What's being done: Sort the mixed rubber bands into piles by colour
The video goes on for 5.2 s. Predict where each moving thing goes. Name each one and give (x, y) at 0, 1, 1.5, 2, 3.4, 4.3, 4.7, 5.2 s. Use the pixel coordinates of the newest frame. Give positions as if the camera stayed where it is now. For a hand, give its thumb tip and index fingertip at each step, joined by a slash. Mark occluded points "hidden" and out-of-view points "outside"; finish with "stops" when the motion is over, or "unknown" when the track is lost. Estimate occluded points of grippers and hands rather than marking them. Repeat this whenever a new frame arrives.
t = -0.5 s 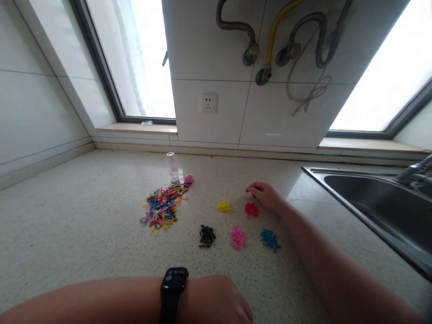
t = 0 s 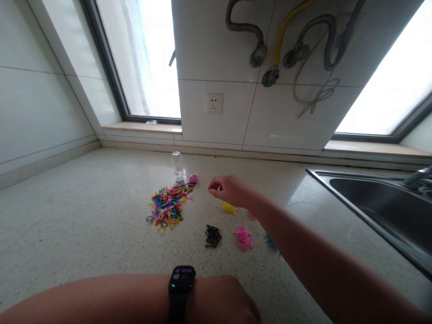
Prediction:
pink rubber band: hidden (195, 192) (244, 201) (260, 197) (251, 238) (251, 235) (250, 236) (252, 238)
right hand: (212, 192)/(210, 192) (198, 195)/(198, 194) (245, 203)/(246, 205) (264, 200)/(263, 204) (257, 238)/(257, 239) (256, 235)/(254, 237) (256, 235)/(250, 236) (259, 239)/(257, 240)

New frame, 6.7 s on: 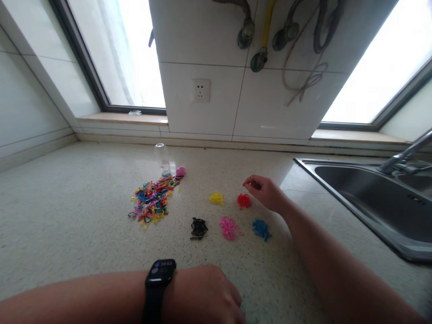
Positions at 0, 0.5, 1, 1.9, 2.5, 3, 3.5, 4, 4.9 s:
yellow rubber band: (180, 190) (180, 190) (179, 189) (179, 188) (219, 200) (229, 191) (212, 199) (213, 202) (215, 204)
left hand: outside outside (190, 187)/(189, 187) (179, 189)/(177, 191) (219, 202)/(216, 207) (224, 195)/(224, 203) (212, 199)/(210, 199) (213, 204)/(210, 203) (215, 205)/(209, 204)

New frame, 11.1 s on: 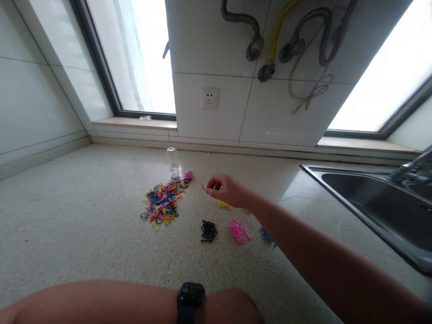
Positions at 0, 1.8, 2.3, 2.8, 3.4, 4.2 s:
red rubber band: (204, 188) (257, 202) hidden hidden hidden hidden
right hand: (207, 192)/(209, 193) (258, 202)/(260, 206) (260, 185)/(260, 193) stops

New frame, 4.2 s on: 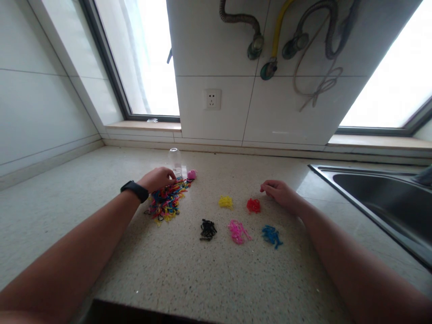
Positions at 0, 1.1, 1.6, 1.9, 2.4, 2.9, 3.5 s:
pink rubber band: hidden hidden (188, 177) (213, 191) (240, 209) (244, 227) hidden
left hand: (176, 181)/(173, 179) (180, 178)/(177, 177) (189, 178)/(187, 177) (212, 192)/(211, 190) (237, 210)/(238, 206) (241, 229)/(244, 228) (242, 248)/(253, 241)

